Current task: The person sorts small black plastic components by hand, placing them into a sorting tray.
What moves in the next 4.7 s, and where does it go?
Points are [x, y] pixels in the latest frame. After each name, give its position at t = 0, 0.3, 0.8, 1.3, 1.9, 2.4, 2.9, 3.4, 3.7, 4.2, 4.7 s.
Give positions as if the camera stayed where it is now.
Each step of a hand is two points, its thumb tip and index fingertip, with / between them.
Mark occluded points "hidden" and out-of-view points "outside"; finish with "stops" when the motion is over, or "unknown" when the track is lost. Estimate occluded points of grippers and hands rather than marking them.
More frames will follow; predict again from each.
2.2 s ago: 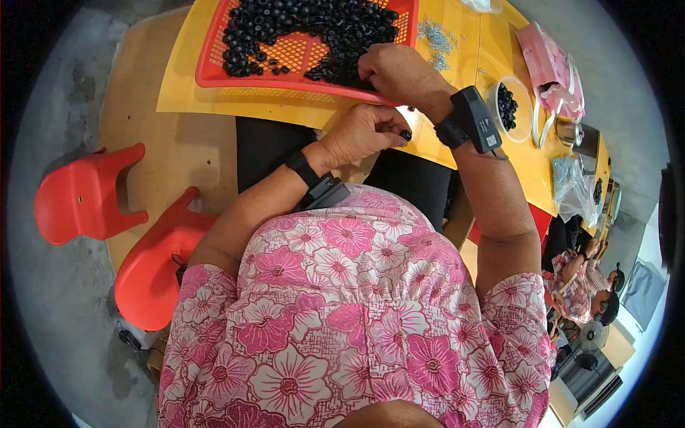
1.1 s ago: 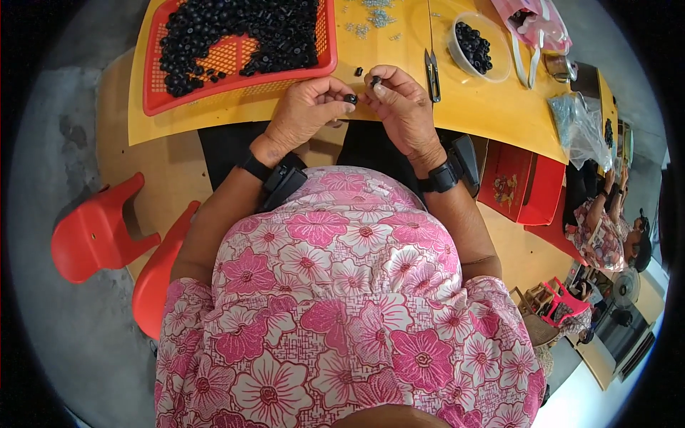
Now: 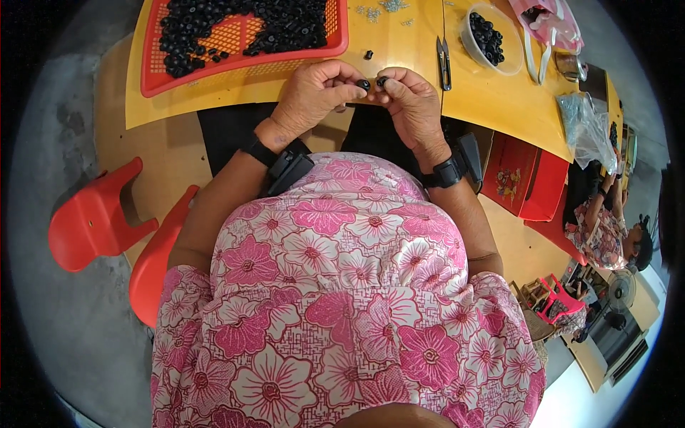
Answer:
small black plastic insert: [382, 80] [378, 82] [377, 82] [375, 85] [374, 88] stops
right hand: [387, 82]/[381, 75] [384, 83]/[376, 78] [383, 81]/[378, 78] [382, 85]/[378, 80] [377, 92]/[376, 86] [377, 95]/[374, 87] [377, 93]/[376, 87] [374, 95]/[375, 86] [380, 91]/[375, 82] [378, 86]/[368, 84] [379, 83]/[362, 92]

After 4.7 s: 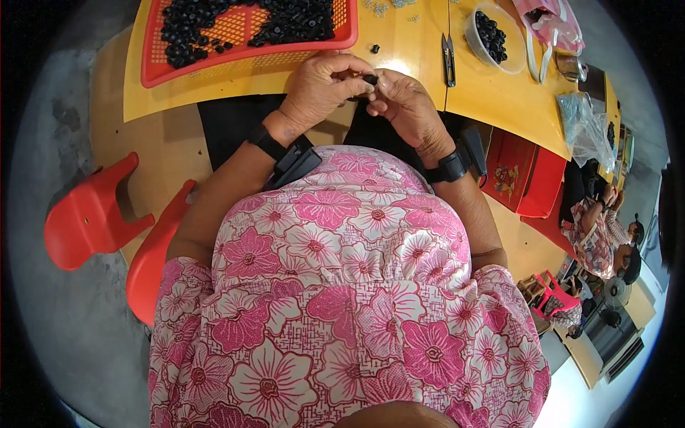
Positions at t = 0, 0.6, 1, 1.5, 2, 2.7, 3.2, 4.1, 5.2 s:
small black plastic insert: [375, 80] hidden hidden hidden hidden [390, 77] [384, 76] [384, 78] hidden
left hand: [368, 85]/[370, 75] [377, 102]/[378, 73] [377, 103]/[378, 76] [385, 98]/[386, 71] [386, 96]/[392, 71] [375, 81]/[385, 71] [372, 81]/[380, 70] [372, 87]/[372, 83] [371, 90]/[376, 79]
right hand: [385, 78]/[368, 86] [372, 93]/[368, 80] [372, 94]/[367, 80] [381, 90]/[376, 78] [380, 89]/[376, 79] [404, 75]/[375, 78] [398, 74]/[375, 84] [392, 79]/[382, 75] [393, 84]/[372, 91]

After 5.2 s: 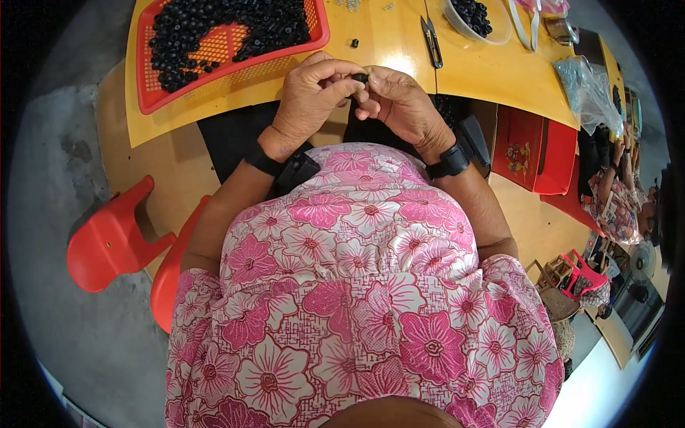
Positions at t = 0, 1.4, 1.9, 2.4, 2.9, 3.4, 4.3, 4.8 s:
small black plastic cap: [360, 78] [459, 23] hidden hidden hidden hidden hidden hidden
stainless steel mug: [560, 30] [560, 30] [560, 30] [560, 30] [555, 28] [561, 40] [527, 85] [449, 74]
steel mug lid with knob: [572, 32] [572, 32] [572, 32] [572, 32] [566, 28] [573, 41] [549, 89] [468, 79]
left hand: [356, 84]/[359, 72] [357, 88]/[366, 75] [345, 86]/[357, 74] [341, 91]/[350, 78] [337, 93]/[346, 80] [338, 90]/[347, 77] [347, 84]/[357, 73] [329, 127]/[338, 112]
right hand: [375, 74]/[357, 85] [452, 26]/[461, 25] [482, 29]/[485, 26] [549, 43]/[557, 47] [556, 38]/[550, 37] [561, 49]/[554, 48] [530, 115]/[518, 115] [471, 111]/[457, 120]

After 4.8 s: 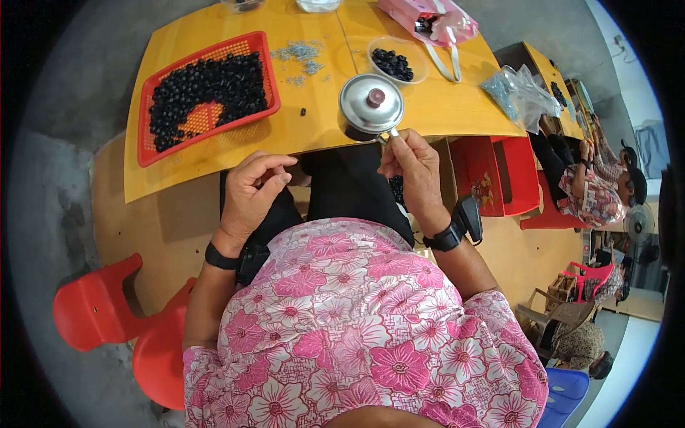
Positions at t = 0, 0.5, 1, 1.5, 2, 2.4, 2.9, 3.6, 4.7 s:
stainless steel mug: [367, 111] [311, 150] [302, 157] [298, 160] [302, 150] [305, 145] [306, 140] [312, 131] [304, 135]
steel mug lid with knob: [371, 103] [310, 146] [293, 151] [289, 156] [255, 145] [211, 177] [254, 205] [245, 202] [243, 206]
left hand: [286, 177]/[291, 163] [299, 159]/[302, 131] [301, 163]/[294, 146] [300, 164]/[290, 149] [242, 142]/[244, 128] [197, 188]/[210, 168] [252, 202]/[263, 184] [247, 193]/[266, 178] [255, 192]/[270, 183]
right hand: [399, 139]/[390, 151] [349, 172]/[346, 185] [339, 182]/[338, 192] [336, 181]/[335, 192] [343, 172]/[342, 187] [350, 167]/[348, 181] [357, 164]/[353, 177] [366, 155]/[363, 172] [365, 151]/[361, 167]

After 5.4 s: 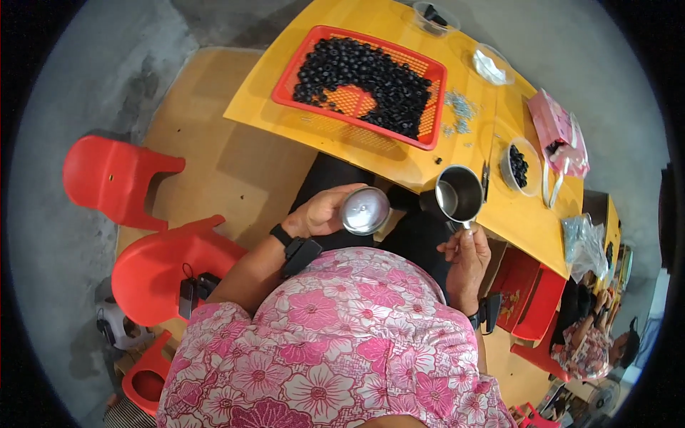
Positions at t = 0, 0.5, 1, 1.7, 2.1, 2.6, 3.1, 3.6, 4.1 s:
stainless steel mug: [455, 195] [456, 193] [456, 193] [456, 192] [459, 193] [464, 192] [465, 183] [475, 172] [488, 169]
steel mug lid with knob: [365, 211] [363, 210] [361, 209] [352, 206] [350, 205] [347, 203] [324, 196] [323, 190] [317, 187]
left hand: [359, 192]/[378, 190] [359, 194]/[380, 188] [357, 194]/[375, 192] [340, 187]/[360, 184] [339, 189]/[361, 188] [332, 185]/[355, 187] [313, 174]/[335, 177] [315, 168]/[337, 175] [303, 167]/[334, 171]
right hand: [468, 230]/[458, 235] [469, 229]/[456, 239] [467, 229]/[458, 239] [468, 228]/[455, 236] [470, 230]/[457, 242] [473, 230]/[460, 238] [477, 223]/[464, 231] [500, 217]/[483, 225] [528, 221]/[508, 226]

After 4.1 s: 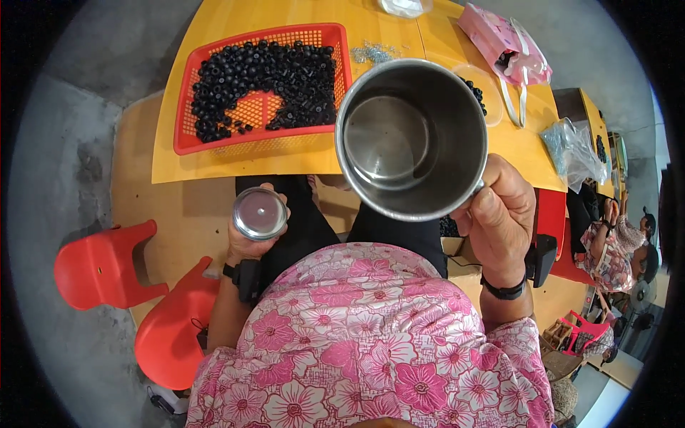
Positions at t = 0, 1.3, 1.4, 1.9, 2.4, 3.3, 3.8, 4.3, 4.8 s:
stainless steel mug: [410, 140] [467, 342] [469, 348] [493, 415] outside hidden hidden hidden [452, 117]
steel mug lid with knob: [259, 213] [267, 207] [267, 208] hidden hidden [274, 197] [271, 195] [264, 199] [285, 200]
left hand: [236, 201]/[268, 189] [270, 214]/[276, 196] [252, 210]/[268, 194] unknown
right hand: [486, 194]/[462, 203] outside/[534, 388] outside/[532, 394] unknown

